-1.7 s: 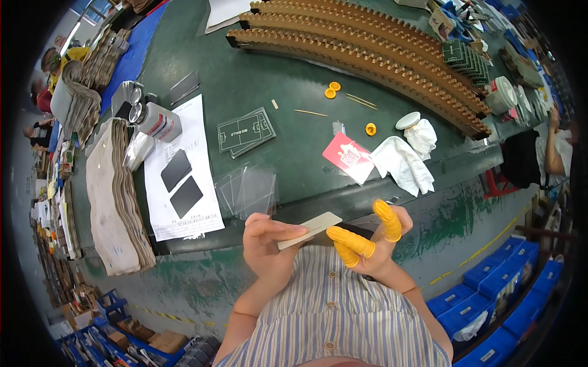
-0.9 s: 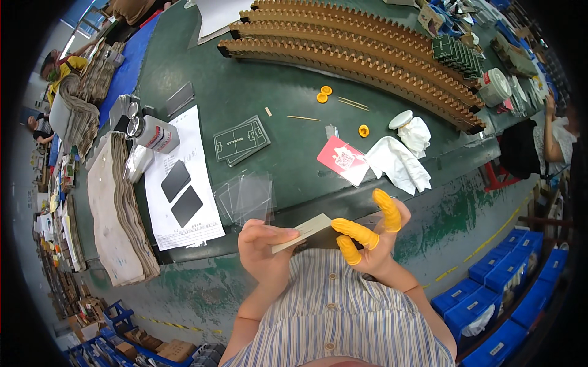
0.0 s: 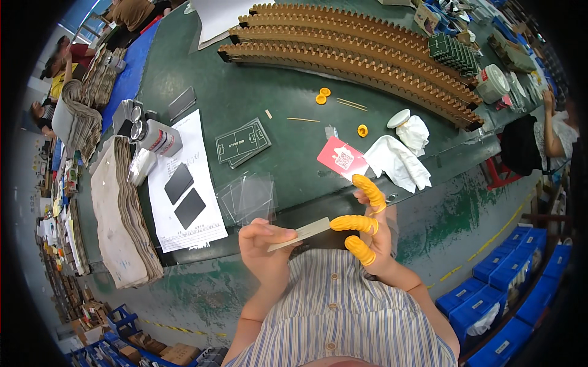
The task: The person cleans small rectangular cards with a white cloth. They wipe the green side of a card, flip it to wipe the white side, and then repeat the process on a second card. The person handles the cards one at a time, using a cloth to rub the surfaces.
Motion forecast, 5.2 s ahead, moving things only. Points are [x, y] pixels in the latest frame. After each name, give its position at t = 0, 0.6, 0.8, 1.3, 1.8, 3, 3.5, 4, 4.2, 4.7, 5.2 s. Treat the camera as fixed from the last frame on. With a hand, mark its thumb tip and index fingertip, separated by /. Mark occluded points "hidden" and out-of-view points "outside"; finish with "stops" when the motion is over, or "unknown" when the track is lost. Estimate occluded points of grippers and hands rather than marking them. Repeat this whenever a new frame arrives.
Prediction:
cream printed card: [300, 234] [309, 222] [310, 223] [319, 226] [314, 237] [305, 233] stops
left hand: [299, 235]/[267, 232] [306, 229]/[289, 224] [308, 228]/[298, 224] [314, 229]/[293, 220] [312, 237]/[292, 238] [302, 236]/[287, 238] [296, 234]/[281, 235] [295, 235]/[282, 237] [297, 234]/[285, 239] unknown
right hand: [340, 244]/[334, 222] [339, 231]/[339, 216] [341, 231]/[342, 214] [334, 238]/[369, 180] [333, 239]/[368, 184] [357, 188]/[364, 161] [349, 172]/[354, 151] [352, 213]/[356, 195] [338, 242]/[337, 229] [329, 240]/[324, 228] [328, 240]/[322, 230]

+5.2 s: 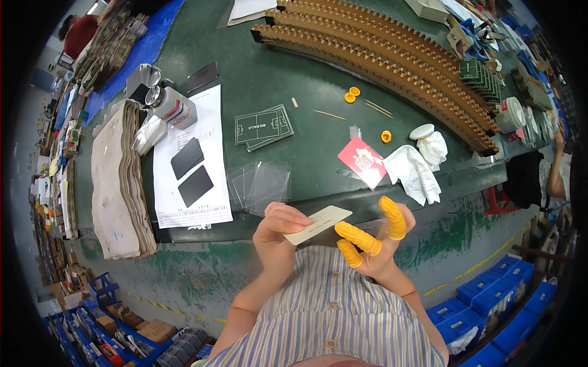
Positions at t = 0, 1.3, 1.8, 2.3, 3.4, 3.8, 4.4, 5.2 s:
right hand: [339, 240]/[337, 228] [338, 237]/[336, 223] [341, 235]/[339, 221] [343, 231]/[344, 216] [338, 249]/[340, 228] [338, 254]/[351, 233] [355, 239]/[356, 231] [357, 239]/[358, 230]

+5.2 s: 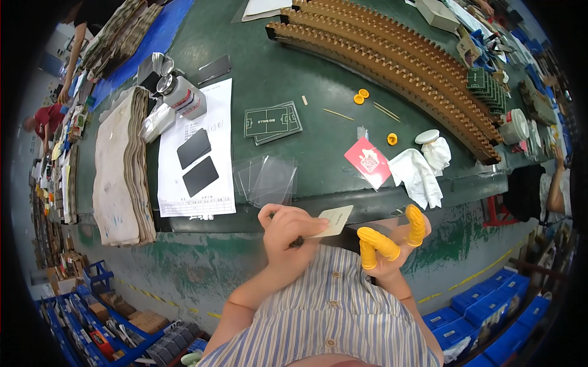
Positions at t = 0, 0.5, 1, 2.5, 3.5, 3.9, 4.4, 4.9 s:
left hand: [319, 231]/[323, 228] [318, 230]/[311, 230] [322, 230]/[314, 229] [316, 229]/[306, 231] [319, 228]/[307, 228] [330, 233]/[320, 207] [331, 235]/[329, 222] [327, 232]/[327, 232]
right hand: [359, 238]/[360, 228] [348, 245]/[347, 237] [332, 246]/[331, 233] [340, 241]/[336, 232] [359, 230]/[391, 202] [339, 247]/[377, 210] [348, 241]/[384, 200] [350, 243]/[352, 237]

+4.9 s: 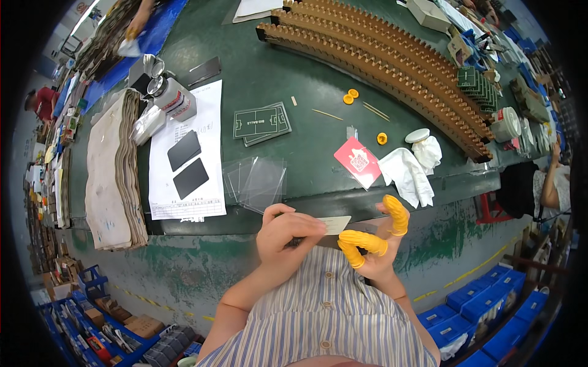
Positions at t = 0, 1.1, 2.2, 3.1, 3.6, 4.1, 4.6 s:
cream printed card: [327, 226] [324, 227] [307, 231] [308, 229] [313, 238] [331, 232] [332, 232]
left hand: [318, 232]/[318, 233] [313, 232]/[312, 235] [312, 234]/[292, 206] [311, 233]/[287, 214] [314, 238]/[291, 224] [316, 237]/[310, 234] [324, 246]/[316, 235]
right hand: [341, 243]/[344, 237] [338, 244]/[339, 235] [346, 232]/[347, 223] [351, 237]/[365, 222] [328, 248]/[348, 219] [342, 237]/[405, 185] [343, 232]/[399, 192]

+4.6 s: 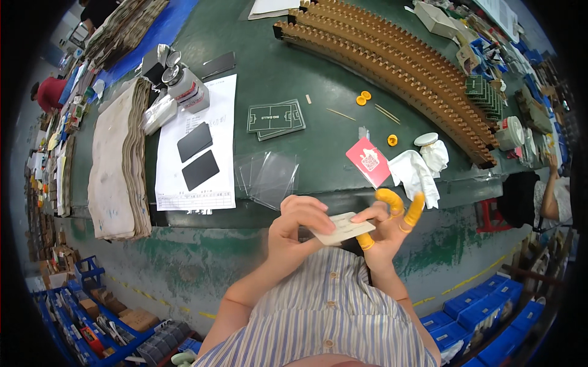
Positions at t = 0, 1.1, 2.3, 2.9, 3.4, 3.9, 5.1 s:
cream printed card: [342, 228] [340, 224] [351, 231] [354, 238] [350, 236] [343, 232] [225, 230]
white wiping cloth: [414, 175] [414, 176] [423, 221] [369, 216] [401, 184] [393, 200] [186, 67]
left hand: [333, 242]/[326, 230] [340, 226]/[332, 216] [355, 232]/[349, 223] [360, 239]/[354, 231] [354, 238]/[346, 233] [348, 232]/[340, 225] [224, 227]/[218, 223]
right hand: [352, 229]/[408, 192] [425, 187]/[439, 177] [446, 204]/[432, 196] [378, 225]/[375, 218] [388, 196]/[395, 173] [403, 188]/[390, 172] [194, 60]/[188, 62]

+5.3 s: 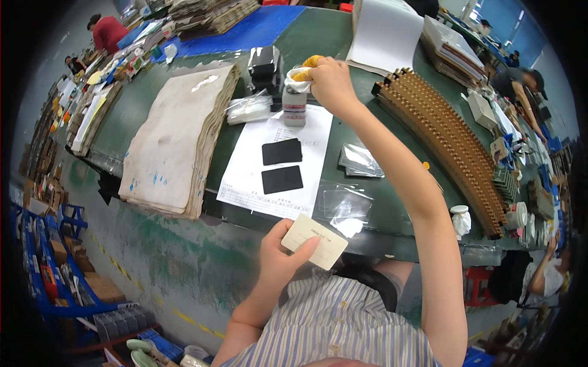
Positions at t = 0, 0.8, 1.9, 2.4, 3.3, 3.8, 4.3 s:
cream printed card: [314, 242] [397, 264] [398, 255] [397, 243] [416, 247] [421, 243] [419, 242]
white wiping cloth: [297, 79] [442, 245] [420, 256] [428, 264] [443, 266] [441, 270] [450, 257]
left hand: [314, 240]/[307, 234] [401, 265]/[394, 258] [404, 256]/[398, 252] [400, 241]/[393, 233] [421, 245]/[413, 238] [426, 242]/[421, 234] [424, 240]/[417, 231]
right hand: [314, 78]/[305, 75] [437, 245]/[439, 235] [418, 271]/[420, 259] [428, 271]/[429, 264] [436, 268]/[441, 260] [436, 275]/[440, 267] [453, 258]/[452, 244]

